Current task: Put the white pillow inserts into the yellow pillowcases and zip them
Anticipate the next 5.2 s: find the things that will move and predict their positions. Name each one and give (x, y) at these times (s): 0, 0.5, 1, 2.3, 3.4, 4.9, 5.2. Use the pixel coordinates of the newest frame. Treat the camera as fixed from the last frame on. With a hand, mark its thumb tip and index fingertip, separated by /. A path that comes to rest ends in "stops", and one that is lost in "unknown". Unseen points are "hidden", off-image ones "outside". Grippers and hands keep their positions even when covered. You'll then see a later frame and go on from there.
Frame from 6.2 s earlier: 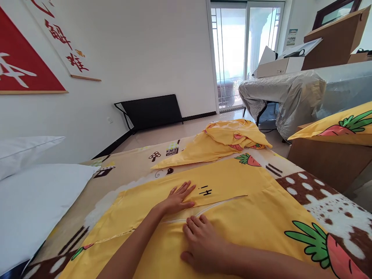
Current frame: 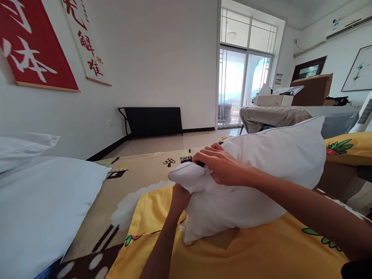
white pillow insert: (256, 178) (265, 171) (271, 175) (250, 189) (252, 186) stops
left hand: (202, 183)/(196, 182) (187, 188)/(188, 190) (185, 190)/(187, 189) (196, 213)/(201, 211) (207, 194)/(206, 199) (200, 179)/(199, 187) (207, 184)/(203, 195)
right hand: (213, 168)/(196, 166) (204, 222)/(200, 219) (199, 223)/(196, 221) (221, 184)/(210, 186) (222, 196)/(211, 187) (208, 182)/(206, 183) (208, 184)/(209, 188)

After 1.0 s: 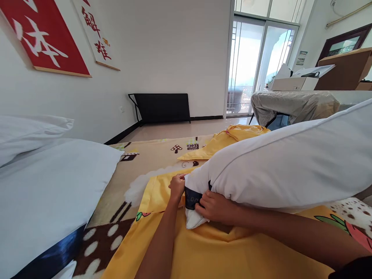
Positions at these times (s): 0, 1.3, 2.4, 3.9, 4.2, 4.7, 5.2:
white pillow insert: (282, 167) (257, 180) (260, 177) (258, 177) (260, 175) (273, 172) (278, 173)
left hand: (190, 176)/(192, 175) (199, 198)/(205, 197) (211, 182)/(209, 187) (204, 167)/(202, 174) (210, 173)/(207, 183) (232, 200)/(219, 162) unknown
right hand: (202, 207)/(199, 206) (226, 173)/(214, 175) (226, 186)/(215, 176) (212, 170)/(210, 171) (212, 173)/(212, 177) (242, 158)/(237, 161) (218, 170)/(219, 174)

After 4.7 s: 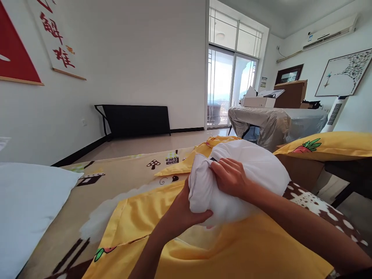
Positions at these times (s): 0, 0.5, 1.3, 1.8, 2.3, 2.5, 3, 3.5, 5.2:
white pillow insert: (241, 180) (247, 179) (239, 182) (242, 178) (246, 182) (252, 181) (251, 171) (242, 186) (254, 179)
yellow pillowcase with carrot print: (212, 248) (212, 248) (212, 248) (212, 248) (212, 248) (212, 248) (212, 244) (204, 254) (219, 260)
right hand: (215, 169)/(211, 173) (195, 183)/(196, 187) (192, 206)/(179, 181) (195, 205)/(181, 179) (194, 199)/(201, 194) (210, 186)/(220, 185) (219, 160)/(237, 164) (186, 222)/(184, 204) (185, 221)/(186, 212)

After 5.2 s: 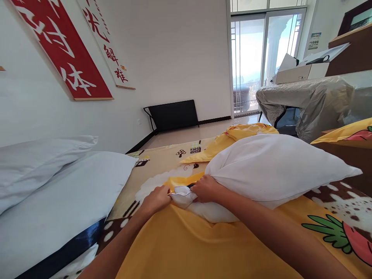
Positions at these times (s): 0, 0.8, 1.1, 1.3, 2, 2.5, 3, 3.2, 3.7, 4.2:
white pillow insert: (270, 172) (270, 176) (268, 177) (264, 180) (267, 195) (276, 198) (272, 189) (266, 186) (268, 175) (271, 177)
yellow pillowcase with carrot print: (215, 240) (211, 247) (202, 234) (199, 229) (164, 232) (158, 224) (202, 239) (206, 246) (210, 238) (210, 228)
left hand: (170, 197)/(169, 199) (186, 176)/(188, 173) (187, 168)/(187, 169) (178, 179)/(180, 181) (173, 173)/(176, 172) (204, 157)/(208, 156) (192, 186)/(198, 176) (192, 187)/(195, 182) (186, 188)/(190, 182) (205, 170)/(207, 161)
right hand: (194, 202)/(197, 194) (191, 190)/(191, 190) (187, 185)/(182, 186) (192, 197)/(185, 191) (205, 189)/(207, 173) (206, 181)/(205, 179) (214, 157)/(217, 154) (207, 199)/(205, 190) (219, 192)/(202, 189) (226, 215)/(222, 215)

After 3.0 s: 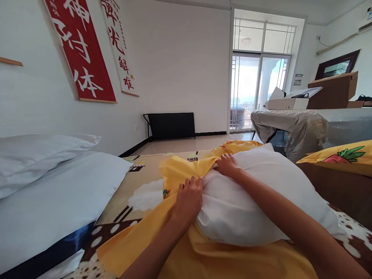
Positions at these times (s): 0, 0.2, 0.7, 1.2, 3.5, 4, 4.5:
white pillow insert: (264, 198) (260, 194) (262, 185) (264, 187) (248, 162) stops
yellow pillowcase with carrot print: (203, 236) (206, 247) (211, 238) (214, 226) (227, 199) (228, 195) (229, 192)
left hand: (195, 190)/(200, 181) (193, 192)/(196, 187) (189, 192)/(191, 186) (208, 175)/(210, 168) (201, 183)/(201, 176) (193, 192)/(192, 195) (205, 201)/(196, 207)
right hand: (214, 166)/(217, 164) (209, 201)/(207, 194) (219, 197)/(203, 193) (224, 218)/(220, 219) (253, 173)/(256, 176) (202, 210)/(205, 207) (221, 210)/(221, 213)

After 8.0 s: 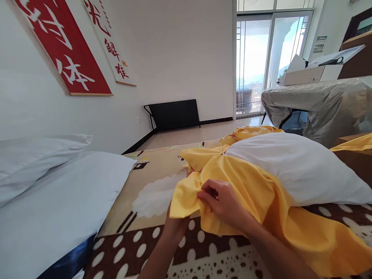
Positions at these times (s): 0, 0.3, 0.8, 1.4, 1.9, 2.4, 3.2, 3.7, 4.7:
left hand: (192, 191)/(192, 190) (186, 193)/(182, 207) (199, 203)/(199, 205) (197, 203)/(199, 198) (195, 204)/(197, 202) (203, 210)/(204, 206) (197, 200)/(201, 201) (196, 196)/(196, 208) (194, 206)/(197, 198)
right hand: (197, 196)/(203, 201) (203, 187)/(207, 193) (201, 195)/(204, 199) (203, 191)/(206, 195) (208, 195)/(218, 199) (203, 196)/(207, 201) (201, 191)/(207, 196) (200, 197)/(203, 199) (207, 199)/(206, 204)

